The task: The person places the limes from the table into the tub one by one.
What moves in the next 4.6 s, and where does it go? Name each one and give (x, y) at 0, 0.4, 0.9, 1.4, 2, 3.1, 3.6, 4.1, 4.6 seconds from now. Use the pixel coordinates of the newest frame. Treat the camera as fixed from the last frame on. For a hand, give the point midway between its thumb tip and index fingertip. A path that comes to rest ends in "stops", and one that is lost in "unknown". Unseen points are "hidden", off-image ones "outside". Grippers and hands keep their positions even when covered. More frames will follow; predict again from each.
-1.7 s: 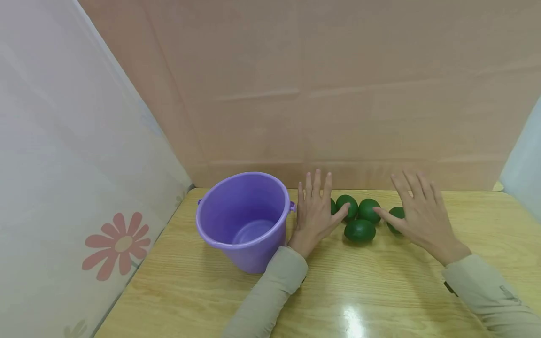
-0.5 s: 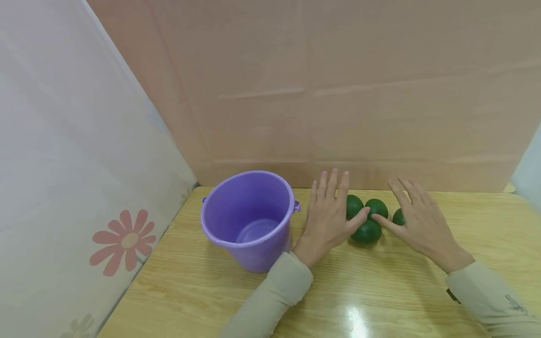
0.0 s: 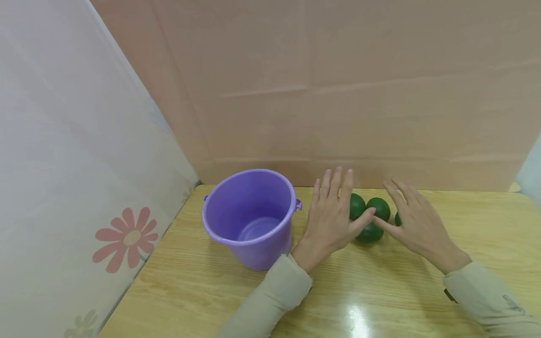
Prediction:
right hand: (386, 202) (381, 206) (374, 209) (373, 209) (370, 215) (369, 229) (366, 232) (368, 235) (369, 237)

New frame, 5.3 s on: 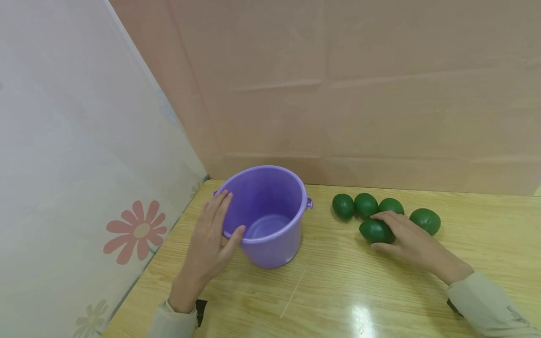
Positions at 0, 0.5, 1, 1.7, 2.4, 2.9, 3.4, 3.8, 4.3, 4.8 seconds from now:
green lime: (377, 231) (373, 233) (365, 236) (364, 234) (362, 233) (355, 230) (348, 222) (344, 217) (336, 208) (326, 200)
left hand: (239, 213) (232, 218) (230, 217) (228, 217) unknown
right hand: (378, 235) (373, 237) (367, 241) (365, 238) (362, 238) (357, 234) (350, 226) (346, 221) (337, 212) (328, 205)

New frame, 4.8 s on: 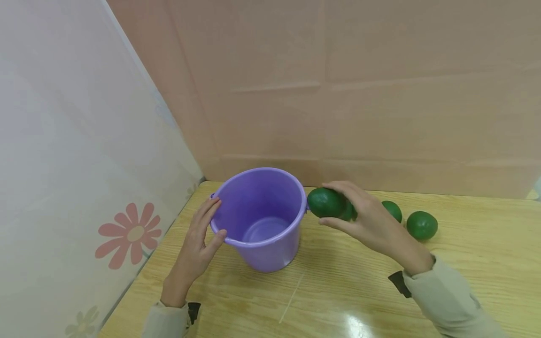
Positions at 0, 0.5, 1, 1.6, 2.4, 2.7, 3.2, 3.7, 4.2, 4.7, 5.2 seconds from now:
green lime: (326, 203) (310, 197) (297, 192) (286, 193) (278, 200) (279, 201) (278, 204) (277, 204) (275, 217) (250, 232) (250, 232)
right hand: (328, 207) (314, 201) (301, 197) (289, 199) (278, 205) (278, 206) (278, 208) (277, 209) (276, 210) (277, 205) (294, 198)

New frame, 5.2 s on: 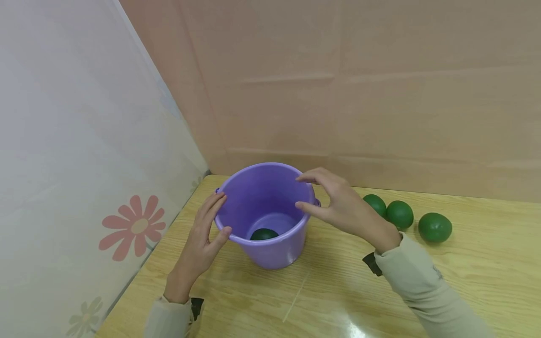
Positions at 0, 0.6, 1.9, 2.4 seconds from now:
right hand: (301, 196) (316, 195) (330, 195) (332, 200)

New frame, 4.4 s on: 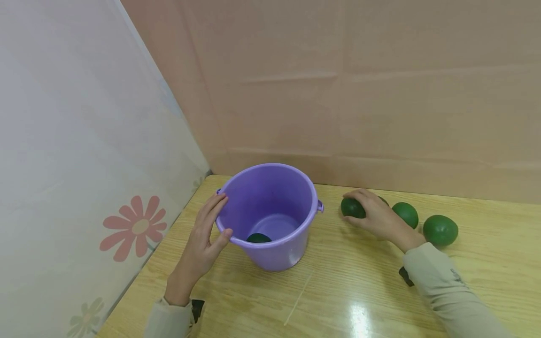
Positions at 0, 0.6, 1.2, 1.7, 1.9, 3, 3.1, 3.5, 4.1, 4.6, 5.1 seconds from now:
green lime: (353, 207) (352, 209) (351, 213) (349, 217) (349, 217) (348, 220) (348, 220) (347, 218) (347, 215) (348, 206) (347, 198)
right hand: (351, 208) (350, 211) (353, 216) (351, 219) (349, 220) (347, 223) (347, 223) (346, 221) (344, 218) (346, 209) (346, 200)

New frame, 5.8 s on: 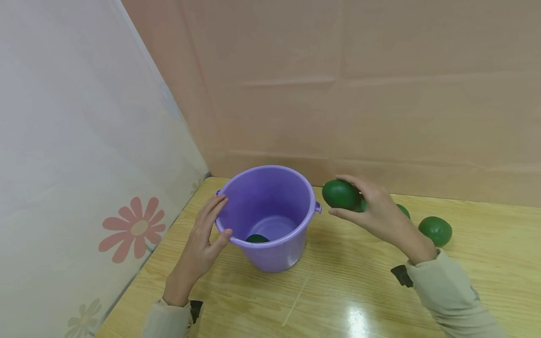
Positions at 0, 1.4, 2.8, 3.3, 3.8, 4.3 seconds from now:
green lime: (341, 194) (315, 188) (291, 192) (288, 196) (287, 199) (285, 202)
right hand: (339, 196) (311, 191) (288, 195) (285, 199) (283, 201) (282, 206)

